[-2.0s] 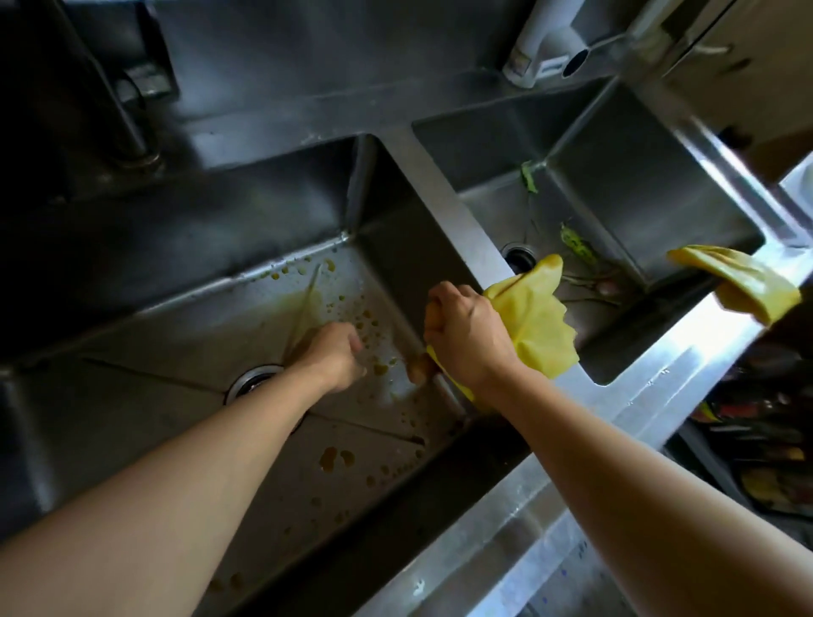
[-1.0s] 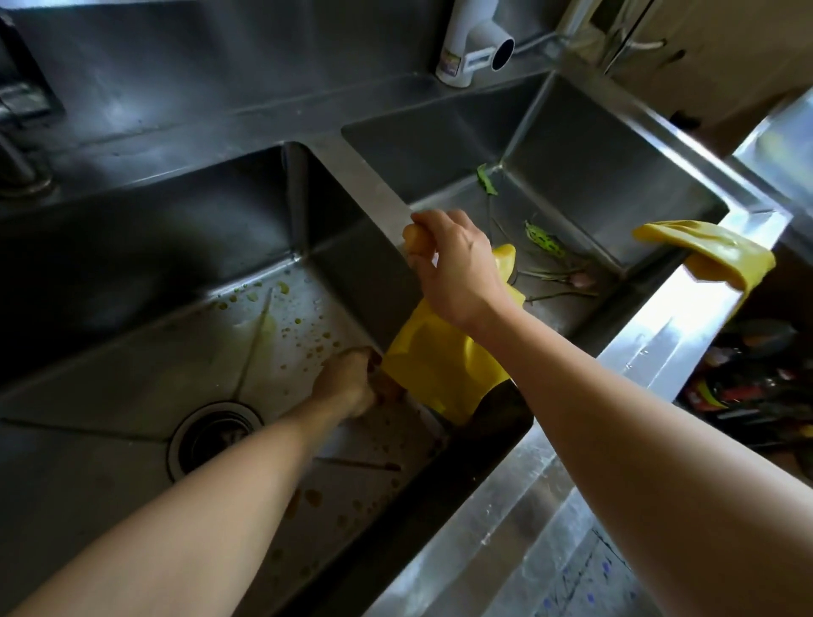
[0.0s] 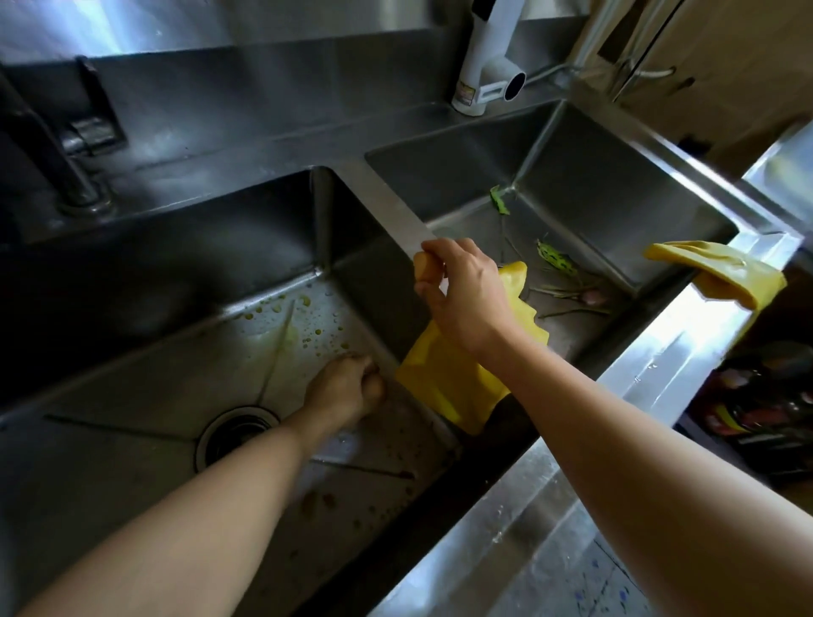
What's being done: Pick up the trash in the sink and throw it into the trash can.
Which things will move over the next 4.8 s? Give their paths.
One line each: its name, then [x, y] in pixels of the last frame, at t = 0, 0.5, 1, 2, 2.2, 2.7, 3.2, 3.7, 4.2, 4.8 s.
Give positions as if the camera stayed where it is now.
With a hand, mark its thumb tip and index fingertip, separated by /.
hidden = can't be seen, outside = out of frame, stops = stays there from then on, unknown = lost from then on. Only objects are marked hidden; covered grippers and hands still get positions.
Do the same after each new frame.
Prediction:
brown eggshell piece: [426, 266] [363, 282] [461, 273] [642, 256] hidden hidden hidden hidden hidden hidden
brown eggshell half: [372, 385] [309, 323] [365, 317] hidden hidden hidden hidden [635, 234] [583, 229] [555, 249]
left hand: [379, 386]/[377, 376] [331, 343]/[320, 297] [402, 341]/[377, 245] [532, 292]/[526, 255] [525, 286]/[520, 256] [547, 258]/[545, 238] [615, 244]/[606, 220] [613, 236]/[622, 225] [570, 230]/[569, 220] [546, 254]/[540, 246]
right hand: [422, 281]/[422, 244] [354, 295]/[362, 263] [376, 286]/[378, 279] [626, 266]/[626, 271] [622, 266]/[613, 281] [620, 245]/[610, 253] [621, 229]/[618, 241] [621, 231]/[632, 233] [594, 213]/[588, 218] [553, 264]/[553, 242]

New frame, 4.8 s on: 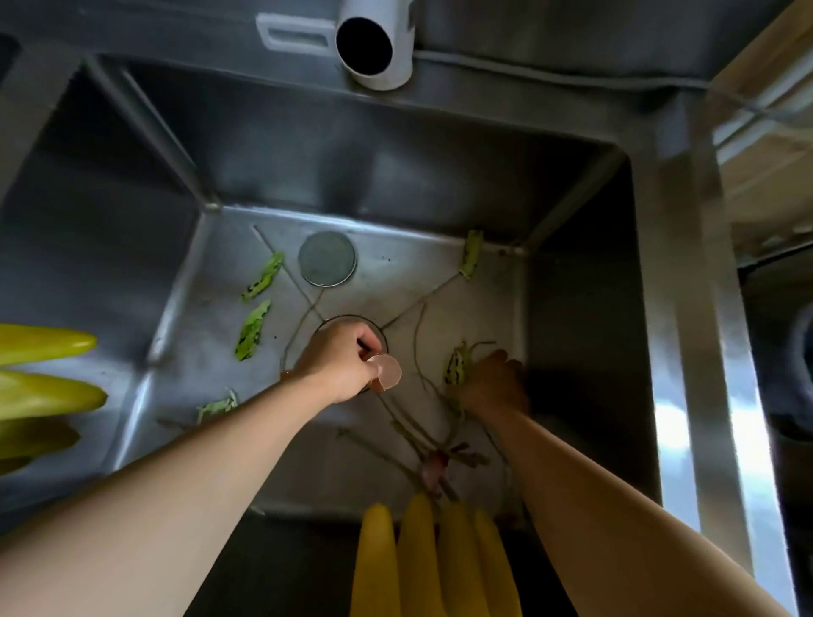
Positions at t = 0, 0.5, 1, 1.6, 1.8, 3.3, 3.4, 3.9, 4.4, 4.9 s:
brown eggshell half: [384, 371] [384, 358] [390, 298] [368, 296] [336, 305] [221, 360] [224, 362] [228, 365] [306, 331] [325, 339]
bunch of spotted green leaves: [457, 365] [442, 360] [474, 252] [453, 254] [423, 248] [240, 305] [239, 332] [246, 326] [379, 263] [393, 298]
left hand: [379, 367]/[383, 350] [378, 354]/[383, 338] [385, 291]/[389, 277] [363, 294]/[365, 275] [333, 303]/[332, 286] [213, 346]/[204, 348] [213, 348]/[206, 349] [216, 352]/[207, 351] [304, 321]/[294, 313] [315, 336]/[315, 324]
right hand: [440, 388]/[492, 361] [458, 372]/[455, 371] [478, 275]/[480, 271] [468, 265]/[477, 247] [431, 264]/[431, 254] [257, 306]/[242, 292] [256, 328]/[240, 318] [270, 326]/[257, 304] [390, 276]/[392, 272] [414, 309]/[418, 296]

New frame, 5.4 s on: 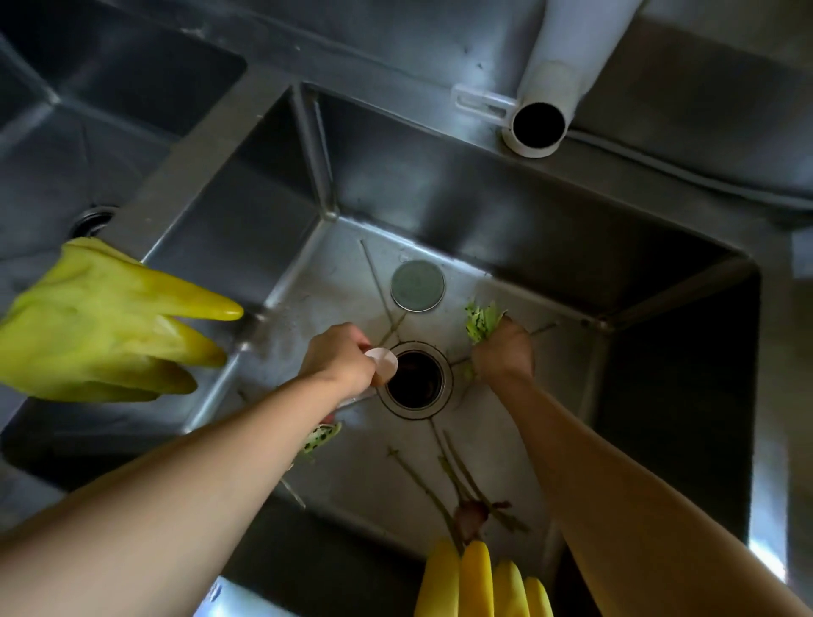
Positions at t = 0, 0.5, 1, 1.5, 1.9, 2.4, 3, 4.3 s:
brown eggshell half: [380, 365] [364, 372] [377, 368] [380, 361] [349, 352] hidden hidden hidden
bunch of spotted green leaves: [481, 322] [495, 335] [468, 340] [459, 324] [384, 313] [316, 321] [307, 329] [350, 310]
left hand: [377, 367]/[376, 349] [365, 375]/[359, 355] [372, 365]/[369, 350] [379, 356]/[374, 342] [350, 338]/[356, 327] [342, 302]/[342, 329] [333, 289]/[341, 312] [379, 292]/[382, 295]
right hand: [487, 347]/[487, 338] [509, 351]/[511, 344] [477, 361]/[485, 343] [459, 335]/[459, 335] [357, 330]/[373, 317] [294, 342]/[309, 315] [320, 311]/[306, 302] [407, 323]/[395, 301]

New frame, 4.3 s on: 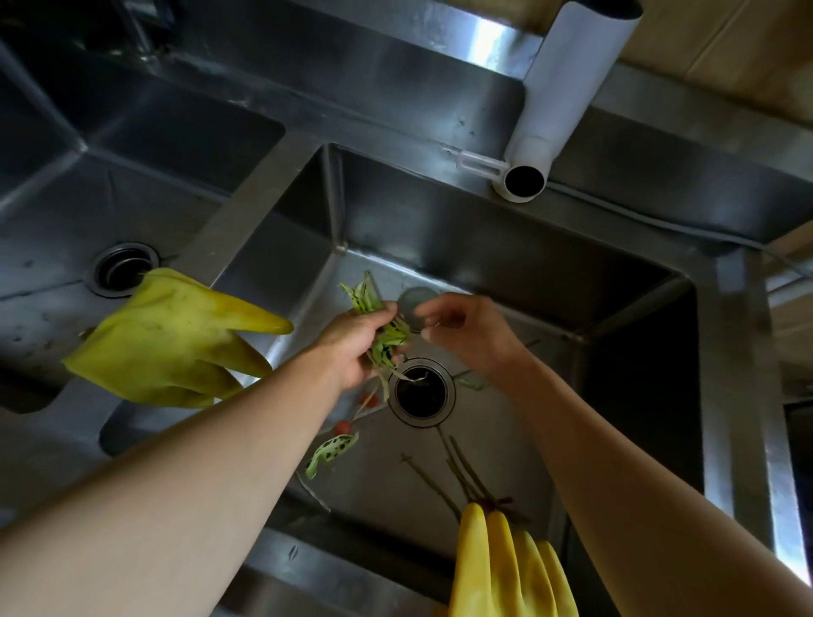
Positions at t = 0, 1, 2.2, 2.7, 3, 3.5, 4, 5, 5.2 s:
bunch of spotted green leaves: [379, 326] [371, 363] [299, 406] [275, 419] [262, 433] [268, 432] [293, 412] outside outside
spotted green leaf with stalk: [330, 450] [330, 450] [330, 450] [330, 450] [326, 455] [331, 441] [350, 383] outside outside
left hand: [403, 310]/[404, 313] [391, 346]/[389, 349] [323, 397]/[316, 409] [300, 408]/[299, 416] [292, 425]/[289, 429] [297, 425]/[295, 430] [324, 418]/[318, 413] outside outside
right hand: [427, 335]/[417, 317] [486, 387]/[480, 383] [364, 405]/[357, 391] [336, 419]/[327, 410] [346, 465]/[307, 407] [348, 417]/[336, 416] [367, 392]/[361, 386] outside outside

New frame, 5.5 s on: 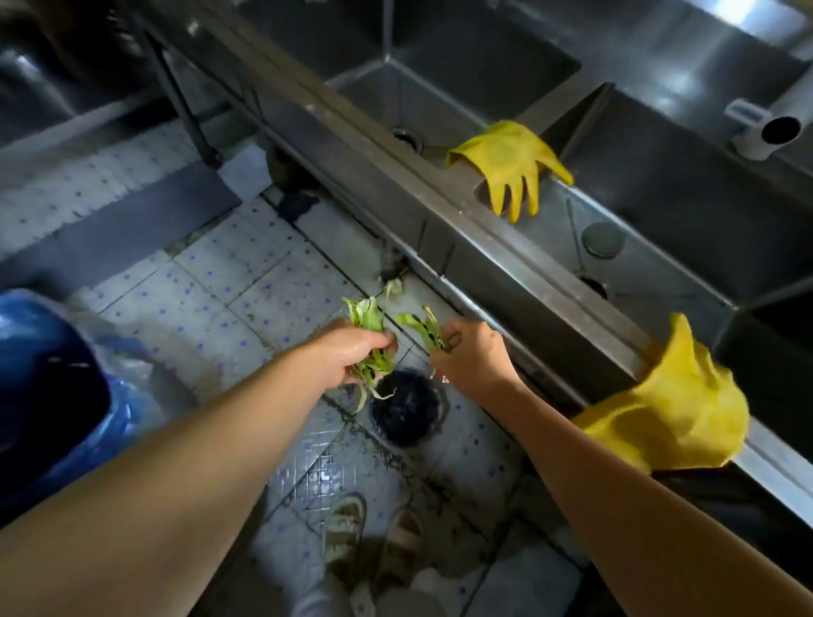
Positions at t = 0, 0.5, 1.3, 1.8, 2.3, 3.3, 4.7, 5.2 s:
bunch of spotted green leaves: [370, 346] [382, 395] [404, 407] hidden hidden [460, 379] hidden hidden
spotted green leaf with stalk: [423, 328] [412, 388] hidden hidden hidden hidden hidden hidden
thin pale stem: hidden hidden hidden hidden hidden hidden [496, 312] [482, 303]
left hand: [396, 336]/[383, 342] [392, 379]/[381, 387] [401, 408]/[402, 404] [409, 400]/[407, 401] [401, 378]/[402, 369] [563, 200]/[573, 196] [512, 253]/[511, 262] [520, 259]/[512, 264]
right hand: [437, 351]/[439, 351] [421, 397]/[421, 398] [418, 407]/[422, 401] [419, 413]/[418, 397] [423, 395]/[427, 377] [596, 236]/[603, 212] [504, 285]/[497, 266] [523, 267]/[523, 269]

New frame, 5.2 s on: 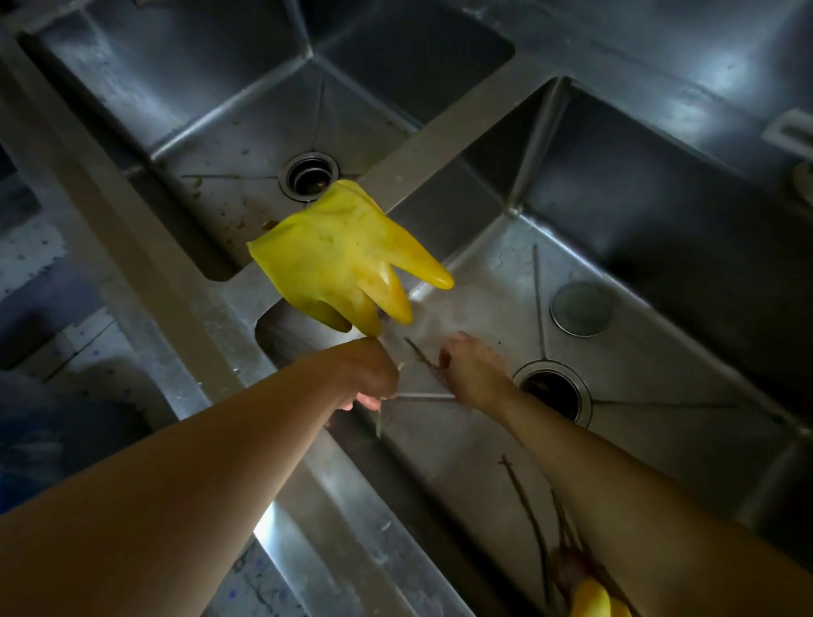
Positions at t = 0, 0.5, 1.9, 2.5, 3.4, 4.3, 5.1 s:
thin green stem: [420, 355] [446, 379] [561, 359] [582, 432] [575, 467] [614, 472] [583, 455]
thin pale stem: [379, 417] hidden [454, 432] [460, 452] [463, 477] [479, 491] [468, 474]
stems with purple onion peel: [561, 550] [561, 550] [561, 550] [584, 539] [581, 533] [728, 548] [661, 543]
left hand: [394, 389]/[395, 386] [421, 393]/[423, 388] [544, 363]/[557, 358] [542, 409]/[548, 402] [546, 436]/[550, 431] [573, 434]/[581, 428] [549, 425]/[555, 419]
right hand: [442, 365]/[442, 367] [473, 401]/[471, 395] [577, 372]/[590, 351] [566, 527]/[594, 484] [568, 509]/[570, 506] [692, 475]/[715, 483] [654, 513]/[674, 511]

